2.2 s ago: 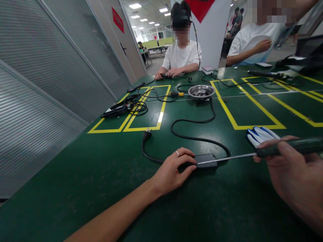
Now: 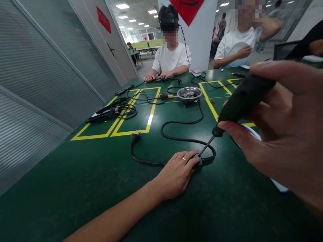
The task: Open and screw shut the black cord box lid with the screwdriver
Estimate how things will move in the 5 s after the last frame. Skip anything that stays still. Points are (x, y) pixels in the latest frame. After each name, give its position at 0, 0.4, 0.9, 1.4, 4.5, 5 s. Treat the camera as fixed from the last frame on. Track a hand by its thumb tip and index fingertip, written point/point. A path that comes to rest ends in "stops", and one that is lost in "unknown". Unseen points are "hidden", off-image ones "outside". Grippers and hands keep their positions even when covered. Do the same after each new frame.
green-handled screwdriver: (231, 113) (231, 113) (236, 114) (231, 111) (180, 130) (184, 128)
black cord box lid: (196, 158) (197, 158) (196, 158) (197, 158) (190, 161) (191, 160)
black cord box base: (198, 165) (198, 165) (198, 165) (198, 165) (191, 168) (192, 167)
left hand: (192, 170)/(202, 161) (193, 170)/(202, 161) (193, 170)/(202, 161) (193, 170)/(201, 161) (190, 171)/(188, 157) (190, 172)/(188, 157)

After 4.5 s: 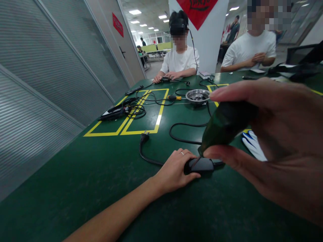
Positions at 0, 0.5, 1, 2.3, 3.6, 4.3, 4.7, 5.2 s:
green-handled screwdriver: (216, 133) (218, 131) (270, 133) (240, 164) stops
black cord box lid: (201, 164) (202, 164) (202, 164) (183, 157) (190, 147) (221, 146) (222, 138) (212, 146)
black cord box base: (202, 171) (203, 171) (202, 172) (184, 163) (182, 159) stops
black power cord with circuit board: (215, 165) (215, 165) (215, 164) (194, 159) (178, 156) (183, 154) (175, 145) (175, 144)
left hand: (201, 175)/(198, 160) (201, 176)/(198, 161) (209, 181)/(204, 156) (189, 170)/(187, 152) (186, 160)/(184, 147) (183, 160)/(183, 150) (178, 150)/(177, 140) (177, 149)/(175, 140)

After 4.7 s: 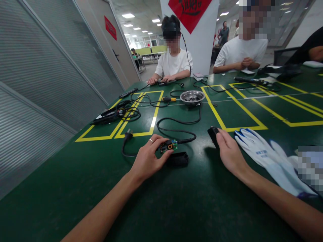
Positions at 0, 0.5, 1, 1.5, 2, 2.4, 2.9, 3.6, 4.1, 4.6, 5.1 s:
black cord box lid: (215, 136) (205, 145) (209, 144) stops
black cord box base: (177, 160) (177, 160) (188, 164) (192, 171) (192, 172) (192, 173) (192, 171) (190, 171) (189, 172) (193, 172) (193, 173)
black power cord with circuit board: (169, 146) (169, 145) (172, 148) (177, 153) (185, 160) (187, 162) (190, 164) (191, 167) (190, 167) (195, 167) (198, 167)
left hand: (172, 150)/(171, 141) (171, 150)/(169, 141) (173, 153)/(171, 143) (178, 158)/(176, 146) (186, 166)/(185, 154) (188, 167)/(187, 157) (190, 171)/(188, 158) (187, 177)/(193, 161) (186, 177)/(192, 161) (188, 179)/(197, 161) (191, 180)/(200, 161)
right hand: (217, 136)/(210, 130) (206, 148)/(200, 138) (203, 170)/(194, 170) (211, 176)/(205, 167) (214, 176)/(204, 167) (206, 180)/(194, 170) (212, 170)/(204, 158) (210, 171)/(201, 165) (207, 170)/(199, 166) (208, 166)/(202, 161) (216, 154)/(214, 151)

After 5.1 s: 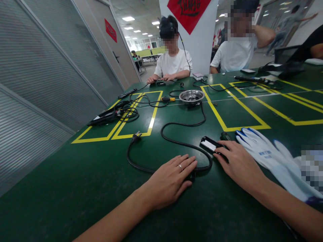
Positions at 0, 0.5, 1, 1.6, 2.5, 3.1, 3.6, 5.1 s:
green-handled screwdriver: (226, 138) (226, 138) (226, 138) (226, 138) (254, 134) (272, 138) (270, 141) (272, 149)
black cord box lid: (211, 147) (214, 148) (207, 149) (187, 169) stops
black cord box base: (192, 176) (191, 174) (184, 175) (189, 176) stops
black power cord with circuit board: (197, 169) (195, 169) (185, 172) (198, 168) stops
small black screw: hidden hidden hidden (207, 141) (207, 141) (208, 142) (198, 150) (192, 164)
left hand: (190, 184)/(199, 163) (192, 182)/(198, 160) (188, 167)/(190, 154) (185, 178)/(193, 158) (193, 179)/(190, 154) (192, 182)/(193, 167) (189, 176)/(188, 167) (190, 180)/(193, 167)
right hand: (217, 155)/(214, 152) (218, 155)/(217, 145) (215, 163)/(217, 145) (219, 164)/(218, 146) (249, 131)/(247, 129) (256, 131)/(260, 133) (265, 133)/(265, 136) (265, 138)/(268, 140)

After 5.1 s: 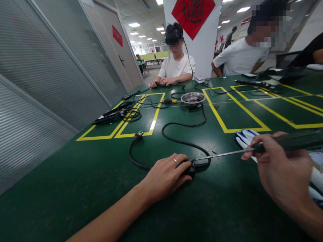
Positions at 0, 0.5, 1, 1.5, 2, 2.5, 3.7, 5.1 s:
green-handled screwdriver: (267, 146) (275, 143) (282, 141) (289, 138) (291, 137) (254, 147) (261, 139) (240, 109)
black cord box lid: (188, 166) (188, 165) (187, 165) (188, 166) (186, 163) (190, 162) (190, 162) (197, 162)
black cord box base: (189, 173) (189, 173) (189, 173) (189, 174) (188, 171) (191, 169) (191, 169) (198, 169)
black power cord with circuit board: (197, 166) (197, 165) (197, 166) (197, 166) (200, 164) (204, 162) stops
small black screw: (214, 153) (214, 153) (214, 153) (215, 153) (215, 150) (186, 163) hidden hidden
left hand: (190, 178)/(193, 165) (190, 178)/(193, 161) (189, 176)/(195, 164) (190, 177)/(193, 163) (184, 175)/(185, 162) (177, 158)/(184, 158) (182, 174)/(184, 165) (195, 171)/(202, 161)

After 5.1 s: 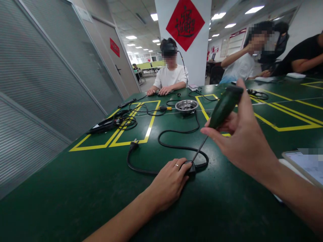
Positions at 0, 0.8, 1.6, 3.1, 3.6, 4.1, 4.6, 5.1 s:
green-handled screwdriver: (217, 120) (204, 119) (202, 122) (168, 137) (182, 126) (225, 162) (243, 198) (243, 198)
black cord box lid: (189, 167) (190, 168) (189, 168) hidden (184, 168) (168, 161) stops
black cord box base: (191, 174) (191, 175) (191, 174) hidden (185, 175) (171, 168) (169, 168) (168, 169)
black power cord with circuit board: (197, 167) (198, 167) (197, 167) hidden (196, 168) (180, 161) (177, 163) (177, 162)
right hand: (205, 132)/(218, 99) (204, 125)/(207, 85) (200, 128)/(209, 89) (167, 139)/(154, 104) (191, 123)/(189, 69) (213, 141)/(214, 132) (197, 155)/(195, 140) (173, 173)/(171, 150)

